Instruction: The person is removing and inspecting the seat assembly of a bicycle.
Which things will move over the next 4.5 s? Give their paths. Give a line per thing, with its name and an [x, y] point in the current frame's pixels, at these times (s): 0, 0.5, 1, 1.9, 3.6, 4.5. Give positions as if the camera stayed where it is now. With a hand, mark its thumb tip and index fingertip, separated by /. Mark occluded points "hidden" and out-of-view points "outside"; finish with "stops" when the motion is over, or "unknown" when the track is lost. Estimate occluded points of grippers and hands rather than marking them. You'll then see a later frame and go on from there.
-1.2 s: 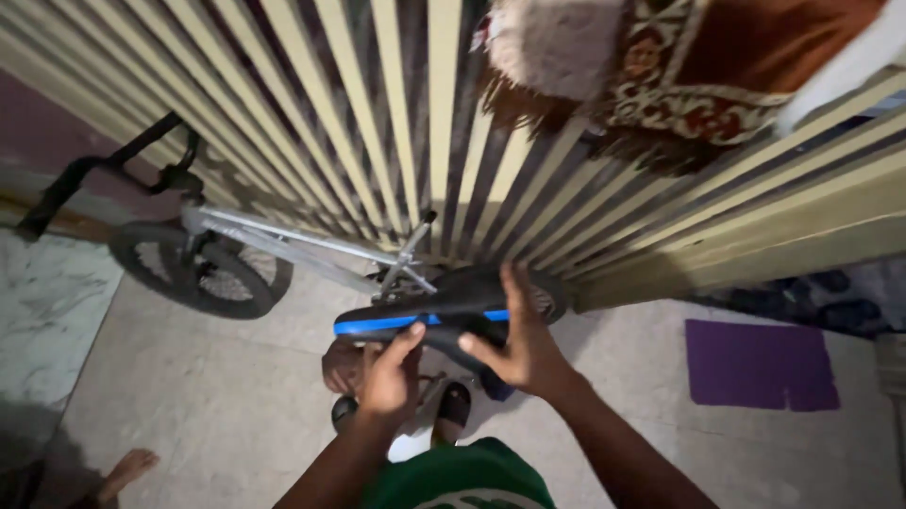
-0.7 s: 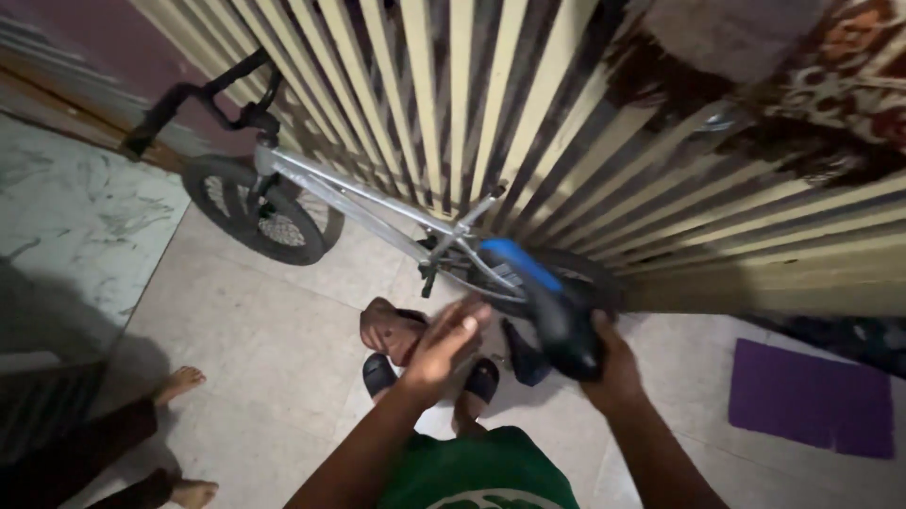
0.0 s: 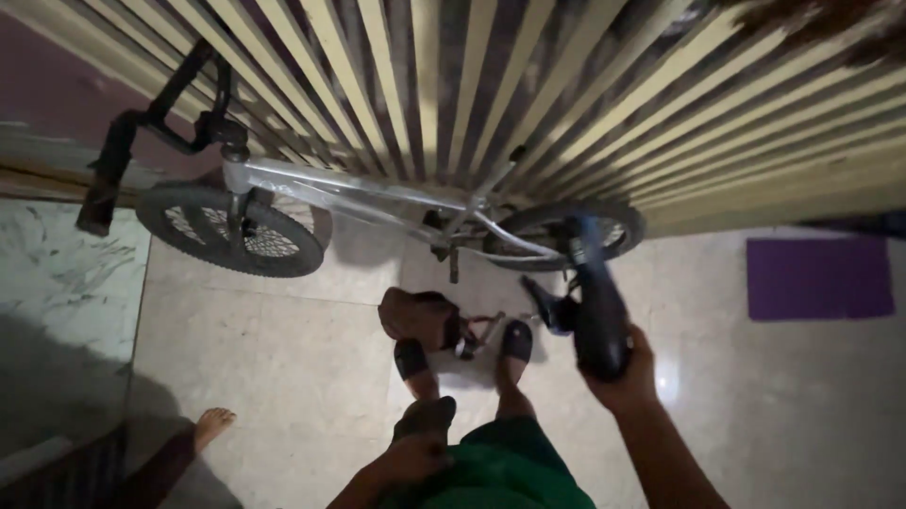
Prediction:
black bicycle saddle with blue stripe: [599, 308] [436, 387] [479, 397] [484, 388] [706, 387] [788, 233]
left hand: [448, 463]/[441, 450] [413, 376]/[415, 374] [456, 392]/[453, 381] [464, 385]/[452, 369] [706, 395]/[707, 356] [796, 248]/[779, 219]
right hand: [626, 324]/[600, 320] [486, 366]/[483, 367] [515, 168]/[519, 160] [505, 177]/[511, 180] unknown

